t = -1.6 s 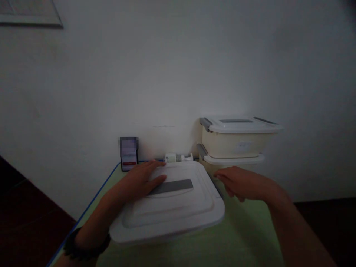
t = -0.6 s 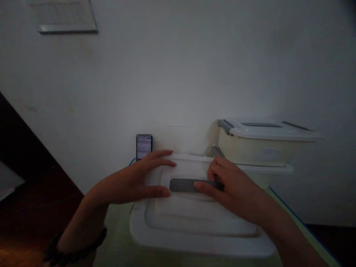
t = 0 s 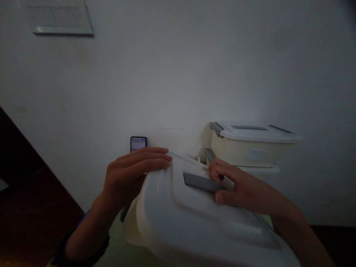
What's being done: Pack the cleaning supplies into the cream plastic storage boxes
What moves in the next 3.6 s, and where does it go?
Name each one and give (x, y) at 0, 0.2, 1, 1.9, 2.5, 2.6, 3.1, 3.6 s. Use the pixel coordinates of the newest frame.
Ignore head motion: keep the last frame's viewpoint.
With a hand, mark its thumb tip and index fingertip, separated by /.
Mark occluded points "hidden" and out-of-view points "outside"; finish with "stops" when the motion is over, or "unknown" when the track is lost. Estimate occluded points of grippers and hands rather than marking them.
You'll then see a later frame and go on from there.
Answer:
white box lid with grey handle: (206, 211) (215, 207) (284, 238) (247, 217) stops
cream plastic storage box: (136, 230) (136, 230) hidden (184, 224) stops
pink cloth with checkered trim: (157, 165) (157, 165) (157, 165) (157, 165) (150, 171) (148, 168) (179, 163) (177, 189)
left hand: (164, 172)/(173, 169) (169, 179)/(181, 172) unknown
right hand: (211, 194)/(222, 188) (212, 178)/(220, 183) (253, 204)/(268, 221) (206, 190)/(200, 184) (205, 181)/(203, 185) (204, 181)/(203, 185) (197, 156)/(190, 164) (199, 162)/(189, 178)

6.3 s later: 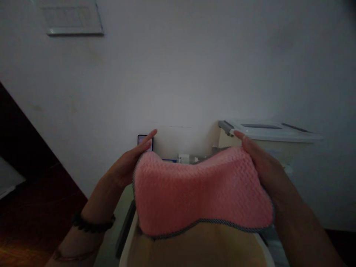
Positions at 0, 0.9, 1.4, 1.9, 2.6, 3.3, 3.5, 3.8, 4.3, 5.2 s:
pink cloth with checkered trim: (200, 193) (196, 177) (206, 215) (209, 199) (195, 192) (190, 198) (195, 201) (196, 201) (194, 196) (209, 197)
left hand: (154, 143)/(156, 132) (160, 152)/(157, 156) (196, 207)/(204, 164) (181, 187)/(182, 163) (180, 180)/(173, 176) (178, 174)/(170, 173) (180, 184)/(172, 180) (179, 184)/(171, 180) (177, 176)/(174, 167) (194, 187)/(200, 170)

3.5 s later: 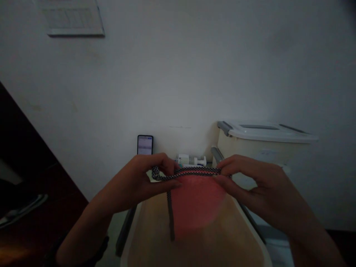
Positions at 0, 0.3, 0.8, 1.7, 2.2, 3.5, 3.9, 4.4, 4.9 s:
pink cloth with checkered trim: (195, 199) (196, 199) (193, 195) (208, 195) (194, 177) (198, 218) (190, 192) (192, 195) (185, 196)
left hand: (180, 183)/(172, 179) (179, 183)/(172, 179) (177, 175)/(174, 167) (194, 185)/(200, 169) (178, 159)/(173, 138) (188, 195)/(186, 195) (161, 180)/(163, 169) (165, 179)/(165, 182) (164, 177)/(164, 177)
right hand: (217, 178)/(219, 183) (218, 177)/(219, 180) (217, 173)/(214, 158) (221, 155)/(211, 149) (212, 161)/(216, 135) (193, 198)/(196, 186) (215, 188)/(221, 180) (220, 193)/(219, 195) (208, 203)/(207, 207)

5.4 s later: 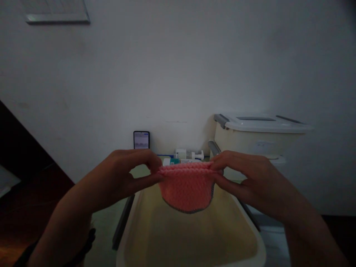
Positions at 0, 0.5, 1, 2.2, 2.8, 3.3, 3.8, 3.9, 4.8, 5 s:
pink cloth with checkered trim: (186, 187) (187, 184) (187, 187) (189, 175) (192, 155) (192, 163) (185, 182) (185, 184) (187, 178) (181, 199)
left hand: (161, 177)/(156, 175) (160, 177)/(169, 169) (164, 166)/(169, 168) (168, 146)/(166, 141) (177, 166)/(175, 139) (172, 167)/(171, 165) (175, 187)/(175, 184) (176, 193)/(178, 182) (186, 193)/(184, 176) (162, 189)/(164, 174)
right hand: (211, 175)/(211, 177) (209, 176)/(202, 173) (211, 171)/(209, 167) (211, 158)/(221, 147) (204, 168)/(203, 136) (206, 162)/(206, 158) (193, 184)/(193, 173) (195, 184)/(194, 176) (191, 176)/(195, 161) (184, 185)/(182, 180)

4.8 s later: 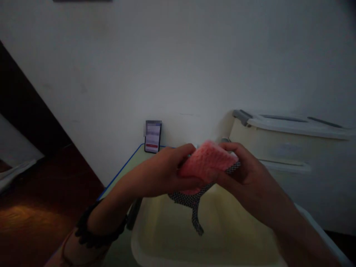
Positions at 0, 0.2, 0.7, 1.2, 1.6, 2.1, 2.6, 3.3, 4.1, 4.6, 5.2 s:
pink cloth with checkered trim: (203, 171) (193, 191) (168, 220) (164, 220) (164, 206) stops
white disinfectant bottle with teal label: (194, 159) (194, 159) (194, 159) (194, 159) (194, 159) (194, 159) (195, 159) (182, 139) (223, 146) (228, 151) (223, 148)
left hand: (201, 185)/(198, 169) (174, 178)/(176, 165) (169, 176)/(171, 178) (169, 171)/(162, 178) (169, 168)/(167, 175) (173, 151)/(172, 149) (178, 167)/(183, 152) (164, 145)/(163, 131) (176, 166)/(177, 124) (173, 163)/(170, 109) (185, 158)/(173, 115)
right hand: (210, 169)/(214, 154) (198, 178)/(196, 172) (171, 203)/(167, 208) (169, 226)/(177, 247) (184, 187)/(187, 195) (219, 168)/(213, 174) (219, 174)/(213, 174) (222, 166)/(215, 163) (295, 135)/(263, 144) (325, 154)/(270, 140) (295, 124)/(255, 155)

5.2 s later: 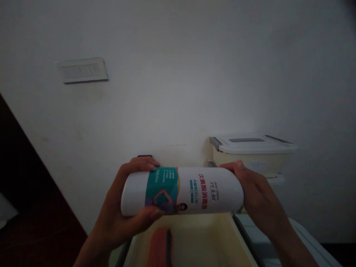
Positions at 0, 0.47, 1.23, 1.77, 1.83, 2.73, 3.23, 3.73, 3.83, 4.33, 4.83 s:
white disinfectant bottle with teal label: (185, 191) (190, 197) (205, 213) (196, 209) (194, 208) (190, 211) (194, 203) (185, 211) stops
left hand: (160, 204)/(151, 171) (138, 181)/(150, 176) outside/(188, 190) (174, 266)/(187, 205) (171, 266)/(185, 203) (191, 263)/(192, 197) (181, 265)/(190, 180) (181, 252)/(190, 181) (184, 240)/(192, 185) (190, 232)/(190, 194) (186, 241)/(193, 193)
right hand: (232, 162)/(220, 185) (243, 169)/(224, 190) (239, 167)/(227, 176) (219, 187)/(217, 169) (224, 190)/(217, 166) (201, 184)/(211, 159) (206, 176)/(220, 155) (196, 190)/(202, 173) (194, 189)/(202, 174) (193, 194)/(199, 182) (194, 207)/(200, 188)

